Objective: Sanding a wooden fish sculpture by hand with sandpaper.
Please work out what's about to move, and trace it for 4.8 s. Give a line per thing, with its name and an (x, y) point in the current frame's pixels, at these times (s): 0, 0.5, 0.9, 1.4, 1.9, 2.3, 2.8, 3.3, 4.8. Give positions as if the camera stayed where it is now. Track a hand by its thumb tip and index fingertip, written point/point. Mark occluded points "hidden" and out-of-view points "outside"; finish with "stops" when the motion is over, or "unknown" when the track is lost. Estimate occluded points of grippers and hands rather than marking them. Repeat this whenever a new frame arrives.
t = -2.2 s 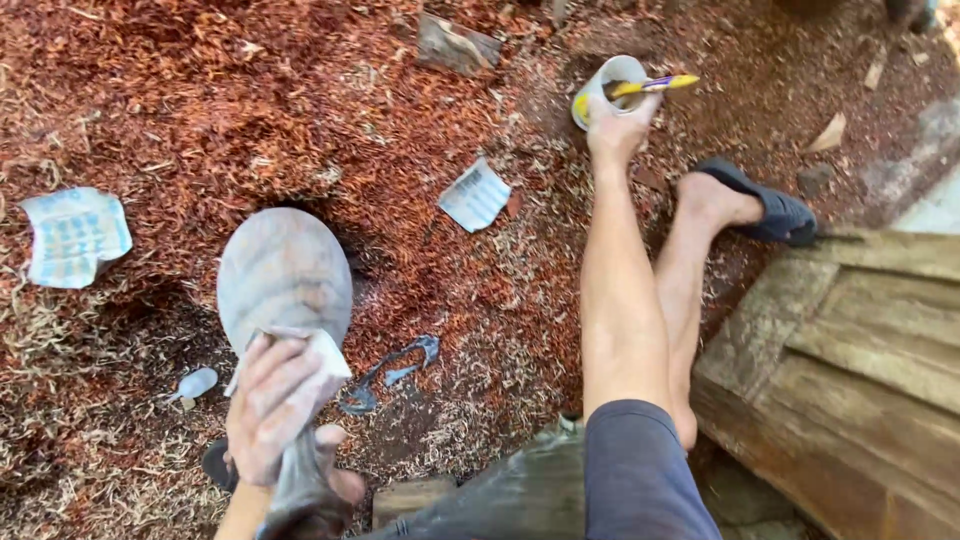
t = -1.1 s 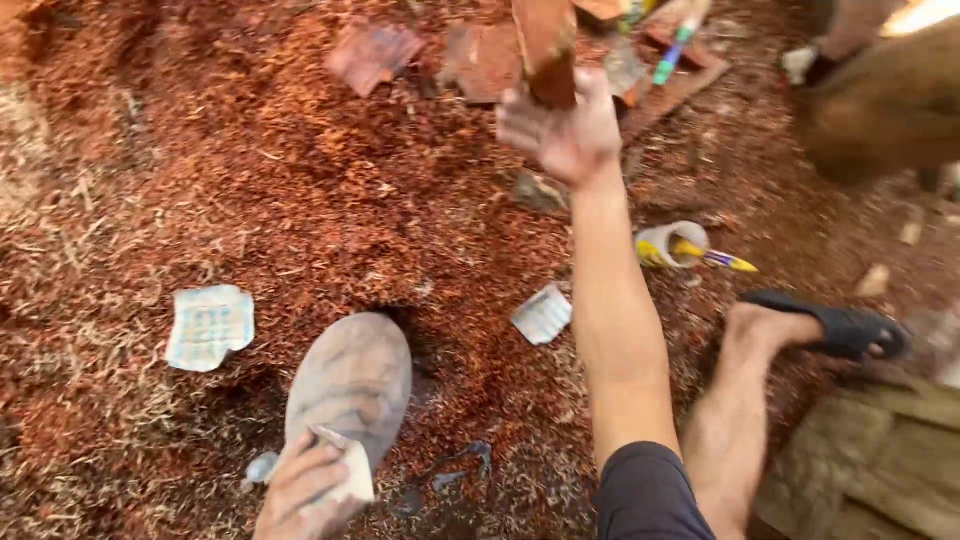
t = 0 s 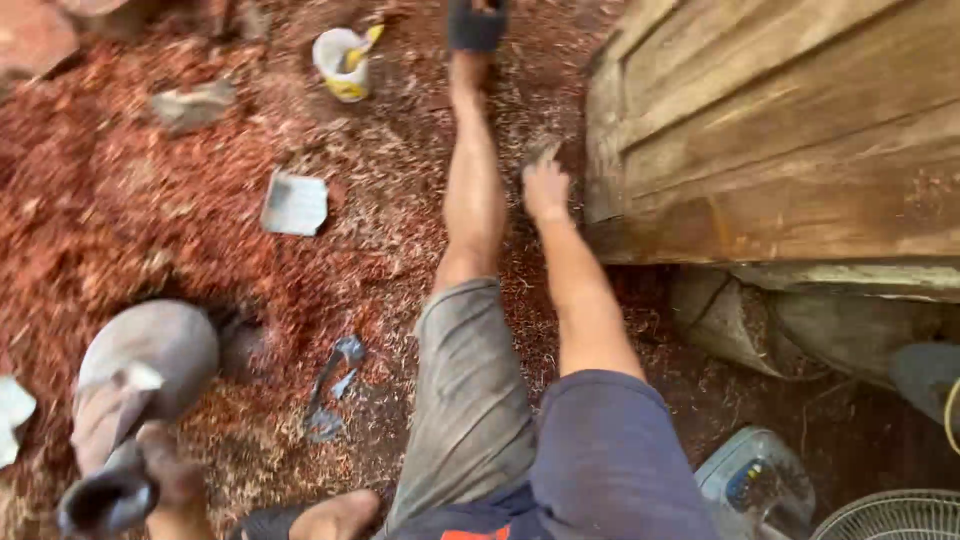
vase-shaped wooden sculpture: (138, 382) (146, 343) (205, 359) (247, 359) (233, 397) (213, 408) (212, 431) (234, 439) (218, 476)
folded cream sandpaper sheet: (135, 390) (110, 384) (215, 349) (316, 326) (331, 367) (248, 388) (304, 387) (310, 418) (348, 475)
reddish-brown wood block: (540, 156) (586, 117) (582, 147) stops
left hand: (169, 450)/(188, 421) (178, 463)/(175, 433) (265, 321)/(254, 296) (365, 389)/(322, 323) (390, 399)/(346, 377) (330, 421)/(253, 384) (395, 409)/(296, 385) (357, 426)/(299, 400) (367, 507)/(355, 481)
right hand: (537, 180)/(540, 172) (578, 138)/(575, 144) (469, 298)/(473, 254) (364, 386)/(344, 339) (364, 412)/(333, 362) (345, 430)/(324, 380) (278, 450)/(227, 419) (336, 444)/(296, 421) (360, 517)/(335, 462)

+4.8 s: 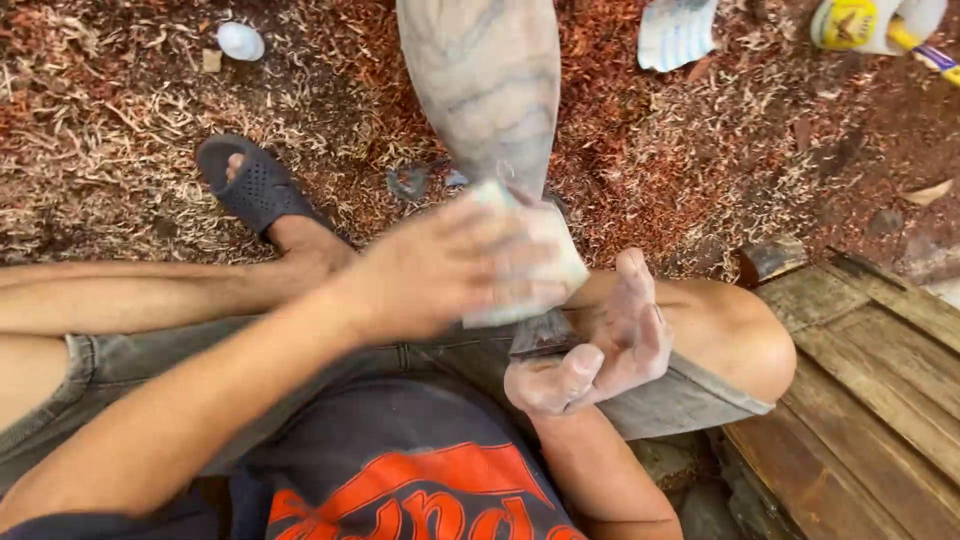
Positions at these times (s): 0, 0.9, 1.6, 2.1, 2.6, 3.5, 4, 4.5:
vase-shaped wooden sculpture: (487, 90) (470, 102) (467, 113) (466, 105) (468, 104) (465, 106) (465, 102) (471, 99)
folded cream sandpaper sheet: (528, 258) (502, 306) (480, 237) (506, 307) (512, 299) (500, 327) (489, 290) (497, 262)
left hand: (478, 284)/(559, 288) (475, 369)/(543, 308) (448, 293)/(512, 247) (461, 354)/(538, 328) (460, 346)/(564, 309) (461, 384)/(531, 333) (469, 360)/(532, 299) (453, 323)/(498, 283)
right hand: (587, 347)/(663, 303) (581, 339)/(644, 293) (577, 351)/(646, 307) (587, 350)/(648, 300) (578, 395)/(637, 323) (594, 395)/(647, 319) (571, 398)/(629, 319) (522, 445)/(613, 356)

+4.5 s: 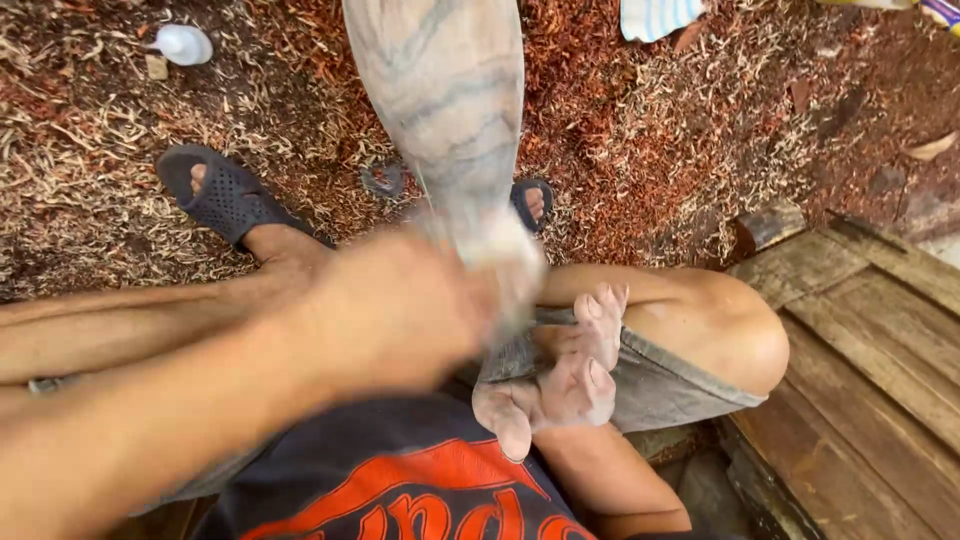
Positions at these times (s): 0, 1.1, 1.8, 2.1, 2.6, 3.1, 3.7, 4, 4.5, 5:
vase-shaped wooden sculpture: (446, 93) (454, 107) (465, 114) (462, 119) (448, 106) (448, 113) (436, 103) (427, 105) (443, 105) (434, 102)
folded cream sandpaper sheet: (487, 258) (445, 207) (498, 324) (484, 303) (463, 302) (455, 283) (506, 274) (482, 213) (523, 275) (506, 229)
left hand: (444, 325)/(490, 279) (428, 290)/(455, 244) (465, 395)/(522, 346) (444, 370)/(508, 325) (447, 403)/(480, 345) (416, 356)/(449, 320) (462, 338)/(510, 293) (468, 292)/(495, 240) (491, 336)/(543, 270) (500, 256)/(498, 169)
right hand: (515, 454)/(606, 367) (509, 468)/(613, 383) (515, 480)/(604, 384) (510, 491)/(603, 397) (504, 469)/(606, 376) (517, 475)/(604, 386) (573, 415)/(641, 343) (574, 414)/(636, 320) (617, 420)/(670, 316) (617, 416)/(663, 306)

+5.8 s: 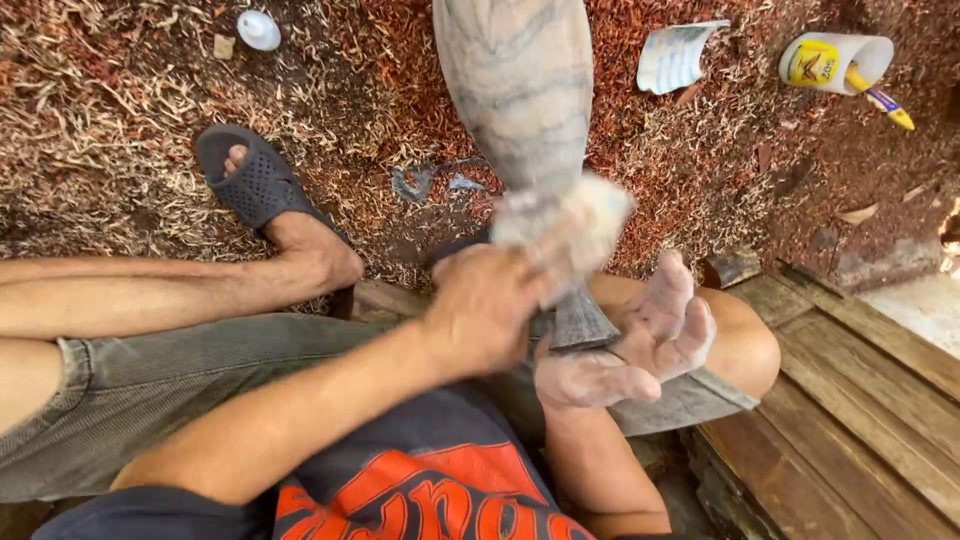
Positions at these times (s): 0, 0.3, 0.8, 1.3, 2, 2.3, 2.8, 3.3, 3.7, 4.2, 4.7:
vase-shaped wooden sculpture: (521, 98) (520, 92) (513, 82) (524, 86) (525, 90) (518, 89) (516, 92) (522, 83) (509, 84) (505, 95) (533, 120)
folded cream sandpaper sheet: (562, 225) (585, 254) (528, 161) (550, 162) (571, 212) (531, 160) (564, 259) (530, 175) (544, 224) (541, 205) (484, 65)
left hand: (515, 314)/(591, 258) (526, 346)/(617, 297) (541, 286)/(557, 202) (498, 255)/(569, 187) (503, 307)/(618, 229) (484, 266)/(562, 181) (480, 342)/(640, 284) (504, 271)/(564, 197) (511, 331)/(581, 246) (496, 294)/(568, 226) (475, 176)/(543, 107)
right hand: (659, 386)/(702, 299) (670, 395)/(698, 300) (646, 405)/(698, 313) (625, 394)/(694, 302) (652, 386)/(722, 303) (639, 380)/(700, 299) (598, 377)/(671, 299) (627, 404)/(692, 316) (649, 381)/(695, 293) (614, 389)/(666, 304) (632, 369)/(698, 300)

